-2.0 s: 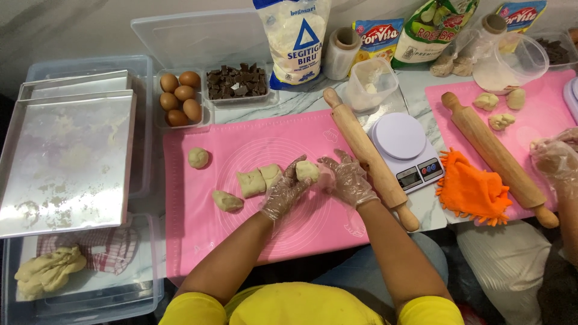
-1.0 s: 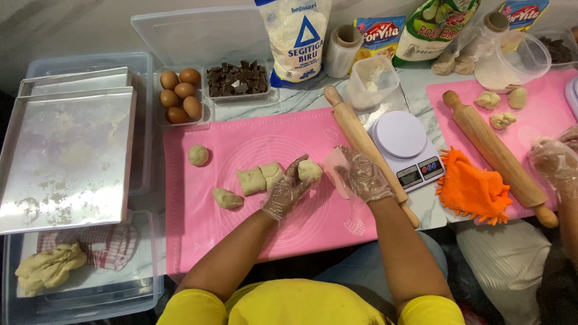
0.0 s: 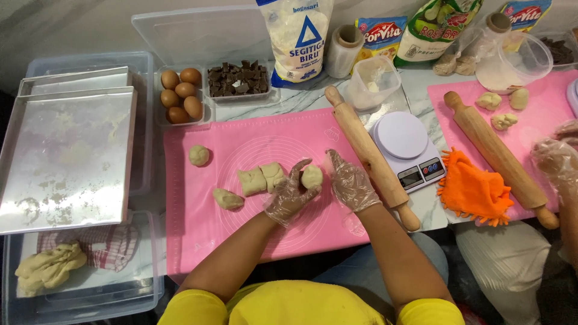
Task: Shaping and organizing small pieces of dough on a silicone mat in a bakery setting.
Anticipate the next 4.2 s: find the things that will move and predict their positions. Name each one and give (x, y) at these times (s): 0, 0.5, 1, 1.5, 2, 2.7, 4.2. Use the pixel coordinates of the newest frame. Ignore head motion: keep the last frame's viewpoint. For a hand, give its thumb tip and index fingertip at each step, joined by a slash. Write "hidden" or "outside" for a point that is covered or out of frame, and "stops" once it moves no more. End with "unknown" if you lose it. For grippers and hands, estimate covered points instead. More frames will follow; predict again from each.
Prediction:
pink plastic dough scraper: (330, 170) (327, 170) (327, 169) (326, 166) (326, 167) (326, 168) (348, 164)
left hand: (329, 190)/(318, 158) (322, 193)/(320, 180) (317, 175)/(322, 166) (307, 162)/(307, 152) (290, 167)/(283, 160) (314, 184)/(313, 161) (312, 184)/(309, 167)
right hand: (328, 174)/(331, 155) (328, 172)/(329, 149) (328, 172)/(327, 148) (327, 171)/(327, 147) (327, 173)/(327, 150) (326, 170)/(328, 148) (350, 154)/(359, 135)

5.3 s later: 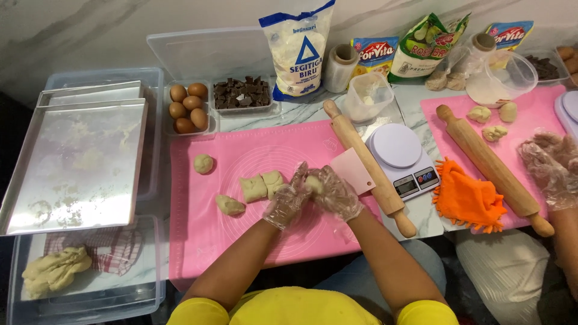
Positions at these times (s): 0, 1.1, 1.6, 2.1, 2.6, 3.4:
round dough ball: (313, 185) (295, 199) (296, 225) (293, 229) (313, 225) (285, 235)
left hand: (272, 210)/(312, 178) (281, 178)/(300, 165) (269, 194)/(292, 176) (270, 210)/(283, 173) (262, 198)/(290, 180) (259, 198)/(283, 182)
right hand: (306, 188)/(307, 183) (291, 210)/(292, 206) (313, 230)/(308, 205) (286, 249)/(291, 205) (315, 229)/(314, 192) (266, 248)/(265, 215)

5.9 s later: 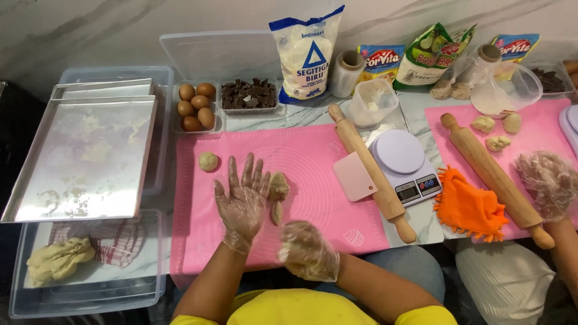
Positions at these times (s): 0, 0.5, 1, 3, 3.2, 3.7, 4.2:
round dough ball: (291, 253) (295, 219) (293, 232) (275, 229) (269, 244) (313, 212) (295, 232)
left hand: (217, 181)/(234, 157) (289, 206)/(290, 201) (245, 185)/(270, 165) (230, 195)/(254, 193) (223, 177)/(236, 155) (253, 184)/(270, 164) (262, 231)/(276, 199)
right hand: (280, 249)/(273, 251) (305, 214)/(304, 193) (281, 225)/(281, 221) (300, 249)/(298, 237) (261, 251)/(258, 249) (312, 217)/(326, 204) (316, 228)/(317, 209)

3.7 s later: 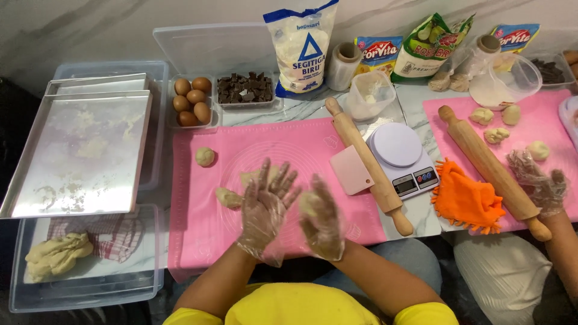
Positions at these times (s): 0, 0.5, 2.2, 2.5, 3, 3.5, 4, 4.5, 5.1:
round dough ball: (310, 205) (293, 225) (285, 217) (284, 208) (294, 196) (307, 191) stops
pink plastic dough scraper: (352, 170) (352, 170) (352, 170) (352, 170) (352, 170) (350, 169) (350, 169) (336, 174) (324, 179)
left hand: (249, 178)/(267, 158) (259, 224)/(273, 193) (274, 213)/(278, 179) (268, 184)/(292, 171) (247, 188)/(249, 164) (308, 199)/(308, 178) stops
right hand: (309, 210)/(322, 197) (314, 221)/(314, 202) (240, 220)/(243, 196) (312, 199)/(313, 167) (278, 203)/(277, 198) (341, 161)/(353, 150) (342, 173)/(347, 150) (326, 187)/(324, 165) (319, 189)/(319, 166)

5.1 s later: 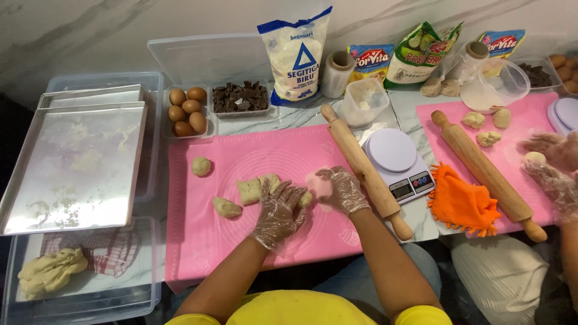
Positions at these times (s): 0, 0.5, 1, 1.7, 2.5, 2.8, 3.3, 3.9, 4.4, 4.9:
round dough ball: (304, 199) (305, 197) (304, 198) (303, 205) (410, 161) (444, 166) (433, 154) (394, 153) stops
left hand: (304, 211)/(305, 189) (304, 209)/(304, 188) (302, 209)/(303, 192) (313, 206)/(306, 184) (291, 193)/(294, 190) stops
right hand: (317, 197)/(316, 174) (313, 202)/(316, 163) (323, 182)/(324, 163) (290, 199)/(292, 187) (429, 140)/(409, 145) (470, 153)/(457, 157) (459, 152)/(450, 144) (407, 140)/(416, 135) (525, 166)/(506, 161) (507, 157)/(490, 156)

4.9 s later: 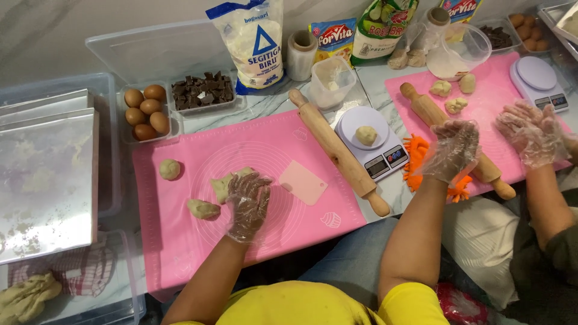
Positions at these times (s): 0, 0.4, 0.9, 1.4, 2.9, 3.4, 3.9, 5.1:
round dough ball: (366, 135) (366, 135) (363, 135) (359, 133) (290, 188) stops
left hand: (265, 184)/(269, 179) (268, 186)/(269, 181) (268, 187)/(268, 181) (270, 187)/(270, 181) (323, 199)/(321, 191) (338, 224)/(335, 216) (299, 202)/(300, 199) (328, 234)/(323, 220)
right hand: (470, 123)/(454, 124) (417, 116)/(417, 115) (350, 141)/(361, 119) (346, 136)/(355, 117) (341, 162)/(336, 136) (366, 154)/(348, 129) (311, 161)/(321, 132) (306, 157)/(320, 131)

